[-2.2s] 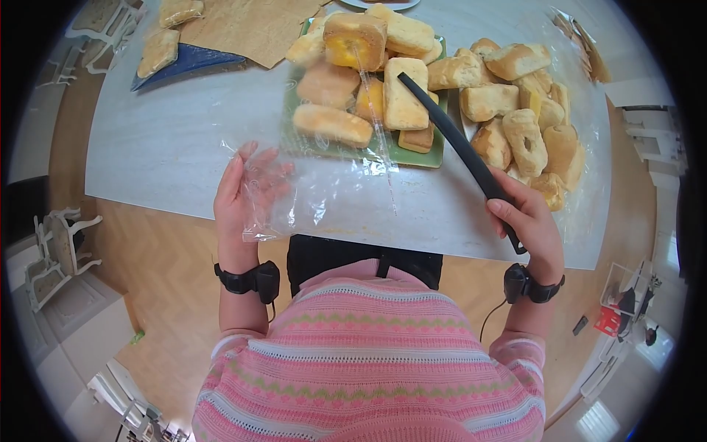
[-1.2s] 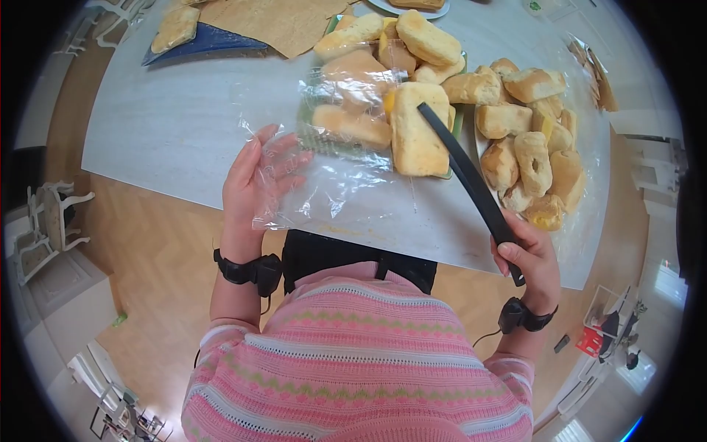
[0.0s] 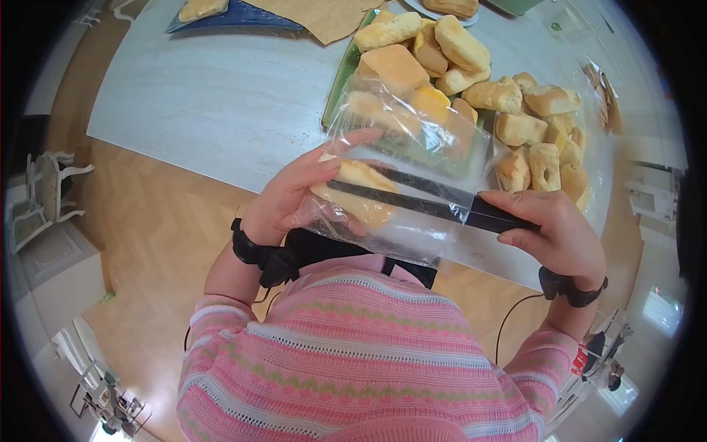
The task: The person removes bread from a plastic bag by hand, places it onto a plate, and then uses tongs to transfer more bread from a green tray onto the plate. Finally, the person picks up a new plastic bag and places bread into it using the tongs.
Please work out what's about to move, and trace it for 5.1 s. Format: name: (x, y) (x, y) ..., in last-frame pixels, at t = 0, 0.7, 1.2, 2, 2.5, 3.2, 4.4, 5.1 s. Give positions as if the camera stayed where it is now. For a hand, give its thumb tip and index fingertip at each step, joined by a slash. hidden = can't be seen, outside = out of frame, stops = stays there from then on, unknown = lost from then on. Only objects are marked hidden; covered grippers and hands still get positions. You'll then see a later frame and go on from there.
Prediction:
black plastic tongs: (442, 203) (434, 194) (512, 145) (475, 136) (494, 170) (436, 209) (499, 169) (495, 237)
clear plastic bag: (398, 177) (383, 178) (338, 141) (344, 133) (338, 125) (372, 155) (309, 142) (327, 145)
pale rectangular bread roll: (358, 192) (341, 212) (291, 179) (301, 168) (304, 162) (339, 192) (266, 188) (281, 189)
pale oblong bread roll: (462, 44) (462, 44) (462, 44) (462, 46) (464, 73) (346, 135) (266, 141) (279, 143)
left hand: (336, 147)/(378, 135) (329, 174)/(365, 138) (251, 139)/(288, 112) (257, 124)/(296, 103) (261, 118)/(297, 95) (322, 136)/(343, 107) (229, 126)/(255, 98) (253, 125)/(280, 101)
right hand: (508, 241)/(489, 195) (498, 234)/(476, 189) (545, 220)/(529, 181) (480, 176)/(473, 154) (499, 244)/(499, 203) (481, 274)/(473, 231) (526, 229)/(512, 201) (507, 296)/(505, 266)

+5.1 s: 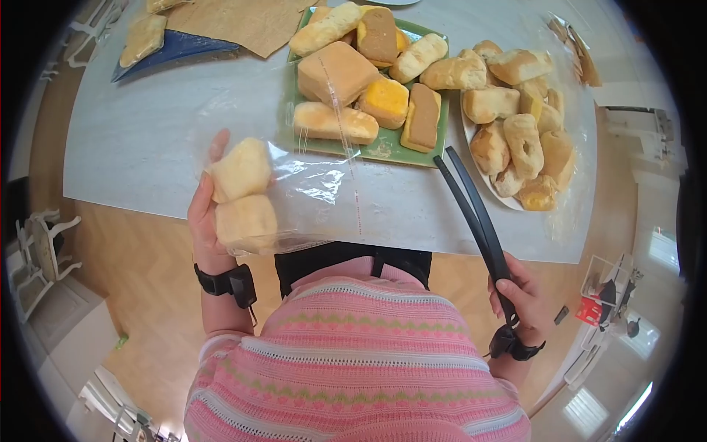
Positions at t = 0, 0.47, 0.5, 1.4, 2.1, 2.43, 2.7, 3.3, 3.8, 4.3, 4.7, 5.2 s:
black plastic tongs: (479, 224) (472, 225) (472, 225) (477, 183) (470, 170) (479, 169) (491, 171) (415, 193) (397, 201) (423, 192) (415, 184) (435, 192)
clear plastic bag: (283, 168) (290, 171) (290, 171) (295, 170) (296, 171) (301, 172) (304, 171) (324, 165) (339, 168) (340, 173) (346, 180) (350, 184)
pale rectangular bread roll: (246, 223) (253, 228) (253, 228) (256, 230) (257, 230) (263, 231) (267, 229) (311, 226) (316, 231) (306, 237) (310, 242) (316, 252)
pale oblong bread roll: (240, 170) (247, 175) (247, 175) (253, 177) (258, 178) (263, 178) (266, 174) (298, 169) (312, 178) (304, 178) (314, 190) (320, 192)
long golden bread roll: (454, 73) (454, 73) (454, 73) (454, 73) (449, 72) (462, 69) (464, 59) (330, 99) (301, 119) (295, 121) (308, 127) (304, 127)
left hand: (202, 168)/(227, 133) (208, 178)/(232, 137) (209, 177)/(233, 137) (215, 173)/(243, 138) (214, 172)/(244, 138) (221, 172)/(249, 137) (222, 169)/(251, 133) (267, 173)/(286, 125) (282, 169)/(309, 136) (260, 173)/(305, 124) (285, 183)/(309, 122) (283, 190)/(318, 141)
right hand: (501, 284)/(495, 252) (494, 281)/(487, 250) (495, 281)/(487, 251) (472, 234)/(480, 202) (465, 215)/(473, 186) (472, 219)/(481, 188) (484, 237)/(493, 199) (445, 268)/(436, 219) (438, 268)/(430, 223) (479, 285)/(483, 220) (480, 266)/(472, 208) (511, 291)/(512, 212)

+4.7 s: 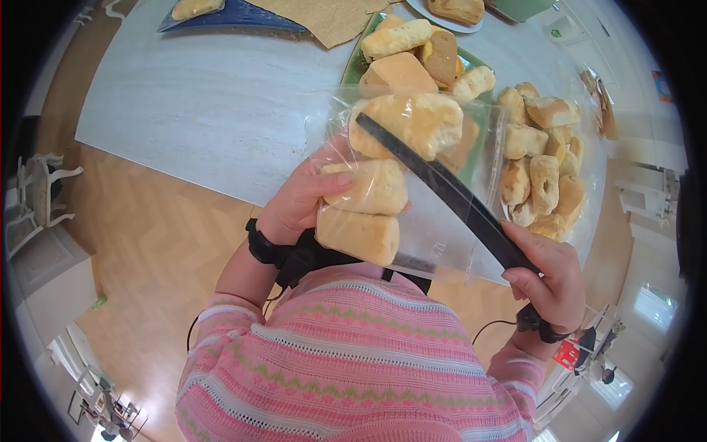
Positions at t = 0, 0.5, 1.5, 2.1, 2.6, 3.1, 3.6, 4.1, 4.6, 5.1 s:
black plastic tongs: (462, 199) (482, 209) (519, 188) (523, 139) (512, 131) (476, 123) (479, 127) stops
clear plastic bag: (403, 182) (404, 188) (392, 151) (390, 146) (393, 144) (400, 149) (397, 152) (398, 155) (402, 148) (433, 186)
pale rectangular bread roll: (357, 234) (359, 245) (357, 219) (357, 214) (359, 213) (367, 214) (363, 216) (362, 220) (387, 212) (447, 243)
pale oblong bread roll: (365, 186) (369, 189) (357, 156) (350, 155) (353, 156) (361, 158) (358, 159) (357, 164) (371, 155) (405, 220)
long golden bread roll: (405, 126) (407, 125) (327, 107) (308, 109) (313, 110) (320, 111) (318, 114) (317, 117) (317, 110) (349, 180)
left hand: (352, 172)/(374, 121) (345, 178)/(377, 141) (296, 121)/(370, 114) (293, 126)/(352, 109) (304, 126)/(349, 111) (311, 130)/(365, 119) (310, 133)/(359, 119) (305, 137)/(359, 122) (313, 136)/(376, 116) (318, 177)/(318, 128)
right hand: (505, 279)/(506, 229) (531, 302)/(541, 237) (555, 286)/(566, 231) (525, 184)/(546, 163) (520, 165)/(536, 147) (486, 161)/(505, 141) (478, 163)/(505, 146) (480, 171)/(502, 153) (488, 242)/(492, 173) (491, 235)/(489, 225)

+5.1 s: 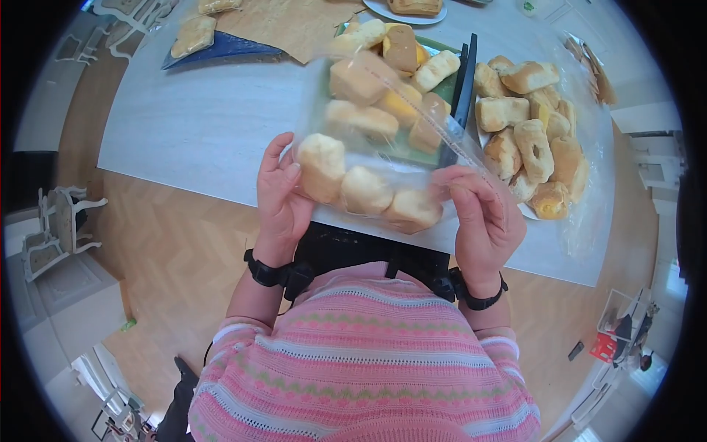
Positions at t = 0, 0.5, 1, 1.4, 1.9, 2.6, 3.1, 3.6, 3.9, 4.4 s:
clear plastic bag: (387, 155) (380, 190) (382, 201) (380, 199) (388, 205) (365, 215) (334, 215) (180, 7) (205, 16) (226, 22)
pale rectangular bread roll: (413, 209) (418, 212) (418, 220) (419, 223) (420, 226) (403, 229) (386, 235) outside (224, 2) (252, 3)
pale oblong bread roll: (366, 190) (376, 203) (379, 215) (378, 215) (381, 216) (363, 218) (340, 223) (189, 14) (214, 19) (242, 20)
long golden bread roll: (320, 167) (333, 199) (336, 210) (338, 208) (341, 209) (325, 216) (299, 217) (169, 42) (205, 39) (230, 38)
left hand: (289, 165)/(291, 128) (306, 175)/(306, 169) (304, 176)/(299, 176) (321, 178)/(338, 138) (357, 188)/(358, 180) (329, 199)/(331, 194) (296, 191)/(308, 192) (141, 30)/(153, 23) (183, 30)/(184, 29) (184, 44)/(166, 43)
right hand: (452, 190)/(447, 180) (447, 197)/(443, 188) (471, 214)/(464, 212) (473, 219)/(465, 222) (476, 221)/(469, 226) (436, 219)/(436, 211) (410, 214)/(409, 206) (439, 173)/(436, 159) (456, 180)/(453, 168) (498, 206)/(496, 196)

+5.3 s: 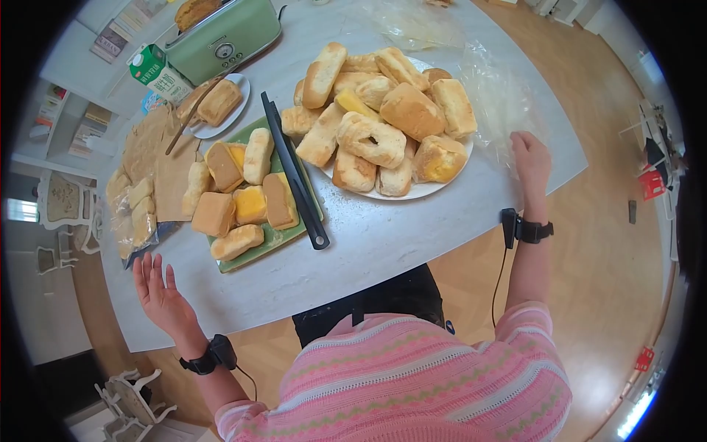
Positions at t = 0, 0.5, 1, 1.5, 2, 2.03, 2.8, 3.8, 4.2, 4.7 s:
clear plastic bag: (499, 105) (327, 246) (227, 319) (224, 345) (227, 357) (225, 363) (212, 363) (173, 311) (156, 300) (158, 295)
left hand: (150, 272)/(137, 259) (336, 316)/(275, 225) (216, 312)/(232, 288) (216, 333)/(229, 322) (225, 339)/(227, 330) (227, 342)/(228, 334) (207, 327)/(224, 299) (175, 295)/(172, 288) (177, 300)/(171, 296) (189, 294)/(189, 268)
right hand: (510, 137)/(512, 137) (355, 271)/(345, 264) (296, 287)/(282, 261) (276, 294)/(268, 258) (284, 334)/(278, 332) (285, 338)/(278, 337) (288, 385)/(285, 377) (239, 298)/(220, 300) (220, 308)/(207, 286) (207, 315)/(201, 310)

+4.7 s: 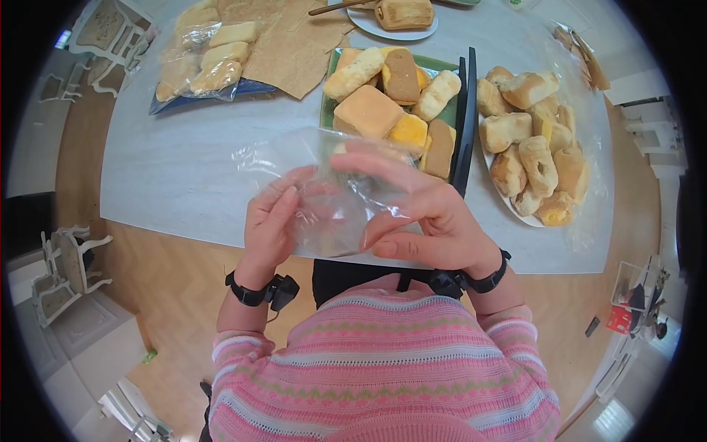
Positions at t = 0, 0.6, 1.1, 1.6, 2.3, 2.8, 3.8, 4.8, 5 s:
black plastic tongs: (466, 125) (464, 132) (474, 142) (497, 170) (518, 147) (524, 122) (537, 113) (506, 157) (506, 159)
clear plastic bag: (329, 190) (326, 150) (316, 159) (304, 149) (307, 153) (308, 155) (322, 167) (365, 165) (346, 156)
pale narrow bread roll: (436, 95) (436, 95) (436, 95) (436, 95) (436, 89) (438, 87) (448, 75) (417, 89) (422, 88)
left hand: (296, 195)/(303, 158) (251, 174)/(266, 158) (249, 179)/(267, 161) (233, 179)/(247, 162) (243, 180)/(260, 166) (249, 180)/(268, 167) (262, 177)/(283, 166) (285, 176)/(308, 157) (282, 176)/(303, 156)
right hand: (379, 250)/(369, 239) (461, 171)/(473, 166) (478, 182)/(480, 181) (514, 226)/(514, 208) (543, 178)/(539, 171) (538, 135)/(541, 135) (561, 142)/(543, 111) (544, 226)/(536, 178) (544, 225)/(537, 178)

